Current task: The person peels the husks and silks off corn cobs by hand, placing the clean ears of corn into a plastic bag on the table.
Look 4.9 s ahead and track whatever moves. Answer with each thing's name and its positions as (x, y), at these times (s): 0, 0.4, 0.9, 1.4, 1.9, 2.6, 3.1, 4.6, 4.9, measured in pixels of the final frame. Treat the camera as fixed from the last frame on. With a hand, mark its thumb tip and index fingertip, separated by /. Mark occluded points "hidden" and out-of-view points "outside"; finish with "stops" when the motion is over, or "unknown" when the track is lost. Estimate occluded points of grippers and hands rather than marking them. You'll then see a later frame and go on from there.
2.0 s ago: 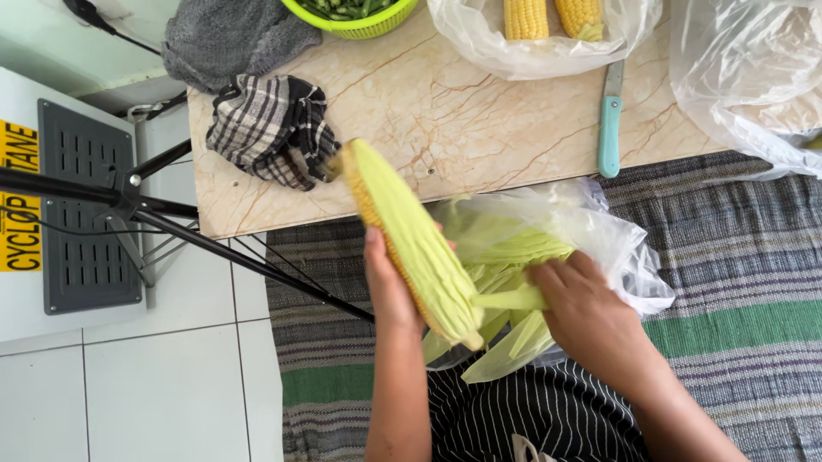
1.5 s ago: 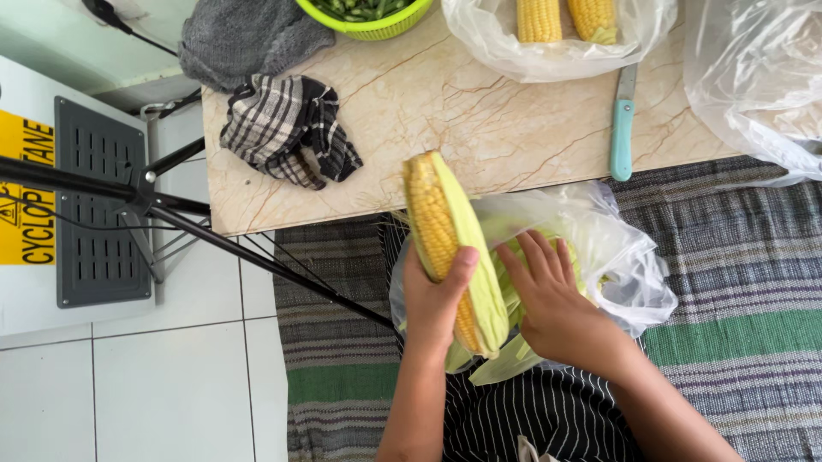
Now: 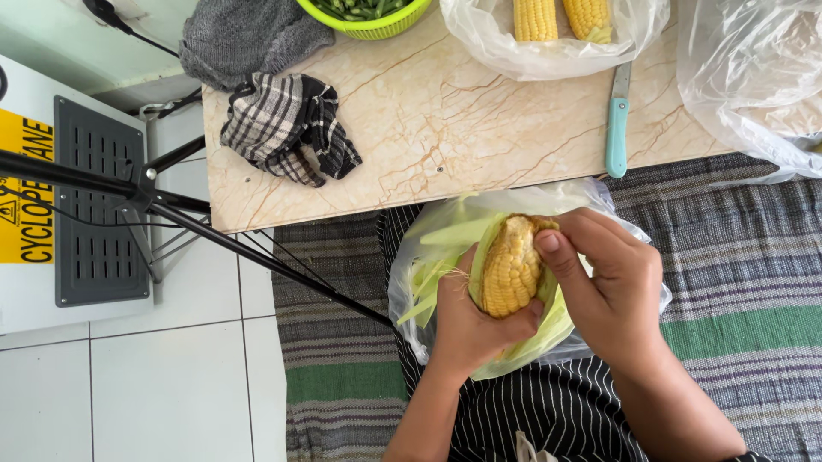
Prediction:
corn cob: (509, 267) (505, 284) (485, 281) (467, 283) (441, 287) (397, 275) (408, 270) (418, 264) (413, 259)
bunch of corn husks: (548, 276) (548, 279) (527, 282) (530, 279) (530, 293) (527, 287) (546, 284) (561, 276) (550, 278)
left hand: (537, 307)/(519, 255) (533, 321)/(512, 244) (510, 320)/(491, 230) (499, 313)/(477, 248) (468, 309)/(440, 247) (397, 290)/(365, 234) (396, 281)/(368, 230) (393, 275)/(360, 223) (390, 269)/(356, 216)
right hand: (542, 234)/(547, 234) (558, 233)/(543, 242) (547, 226)/(514, 224) (568, 225)/(542, 220) (566, 211)/(557, 227) (598, 224)/(592, 231) (643, 219)/(636, 228) (558, 286)/(582, 232) (510, 316)/(531, 241)

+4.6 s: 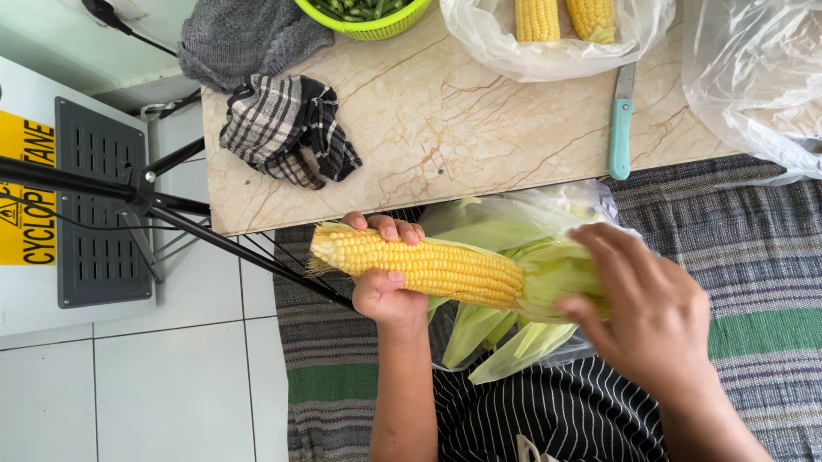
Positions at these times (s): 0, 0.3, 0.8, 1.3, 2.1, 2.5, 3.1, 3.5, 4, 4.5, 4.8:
corn cob: (419, 266) (414, 261) (441, 232) (413, 267) (410, 298) (400, 265) (409, 271) (398, 256) (429, 239) (432, 248) (457, 251)
bunch of corn husks: (563, 278) (552, 280) (584, 294) (558, 299) (553, 276) (551, 293) (547, 294) (539, 294) (536, 324) (535, 321) (535, 336)
left hand: (393, 276)/(361, 224) (391, 270)/(357, 217) (434, 275)/(384, 192) (461, 270)/(409, 242) (488, 295)/(433, 262) (470, 274)/(408, 231) (450, 297)/(433, 244) (463, 281)/(412, 226) (460, 281)/(458, 225) (446, 296)/(431, 181) (465, 306)/(496, 250)
right hand: (560, 289)/(585, 234) (511, 318)/(533, 242) (548, 303)/(579, 261) (517, 341)/(545, 281) (561, 267)/(534, 264) (545, 300)/(526, 272) (537, 292)/(520, 285) (521, 320)/(512, 279) (512, 338)/(521, 329) (520, 329)/(502, 321) (517, 346)/(497, 330)

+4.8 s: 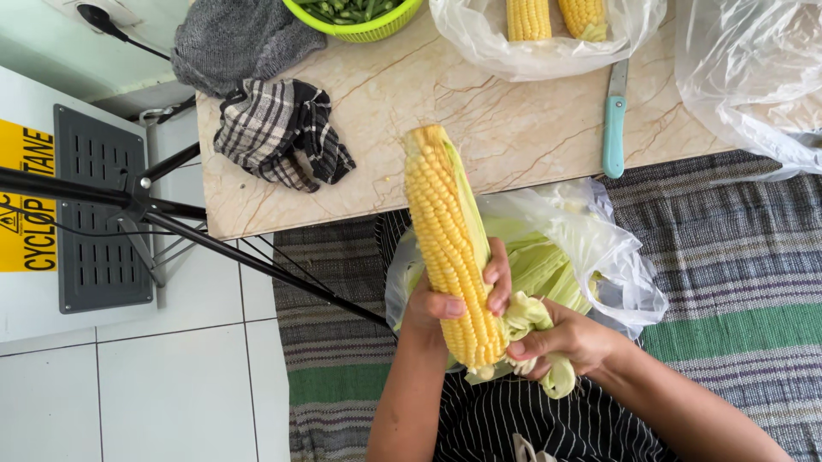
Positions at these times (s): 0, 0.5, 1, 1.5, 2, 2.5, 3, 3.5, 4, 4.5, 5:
corn cob: (453, 250) (421, 246) (404, 237) (406, 267) (410, 286) (406, 261) (414, 250) (446, 247) (424, 244) (470, 275) (480, 290)
bunch of corn husks: (534, 334) (546, 311) (542, 299) (561, 281) (555, 277) (541, 305) (552, 304) (540, 325) (524, 295) hidden hidden
left hand: (461, 306)/(492, 248) (435, 282)/(433, 206) (452, 262)/(421, 213) (473, 293)/(438, 240) (487, 317)/(405, 235) (456, 305)/(445, 245) (443, 287)/(437, 219) (462, 303)/(481, 229) (452, 290)/(438, 215) (476, 312)/(470, 243) (499, 308)/(475, 251)
right hand: (516, 344)/(496, 328) (526, 321)/(513, 308) (523, 300)/(523, 282) (537, 281)/(525, 276) (532, 279)/(520, 267) (515, 311)/(522, 300) (529, 325)/(512, 295) (533, 347)/(505, 305) (529, 315)/(526, 277) (500, 288)/(495, 239) (561, 293)/(546, 252)

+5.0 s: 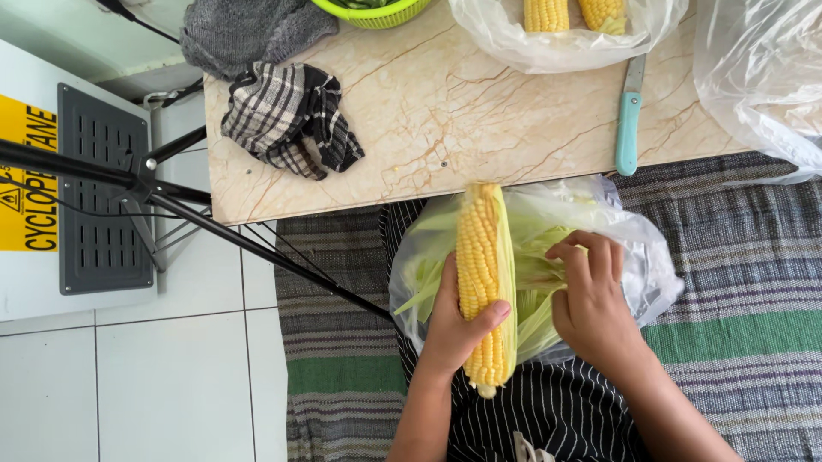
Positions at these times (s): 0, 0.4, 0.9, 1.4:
corn cob: (485, 287) (483, 280) (491, 289) (510, 297)
left hand: (505, 306)/(481, 248) (503, 296)/(476, 240) (507, 307)/(486, 252) (531, 319)/(510, 258)
right hand: (567, 292)/(554, 251) (525, 280)/(506, 255) (525, 286)/(515, 257) (534, 261)/(536, 230)

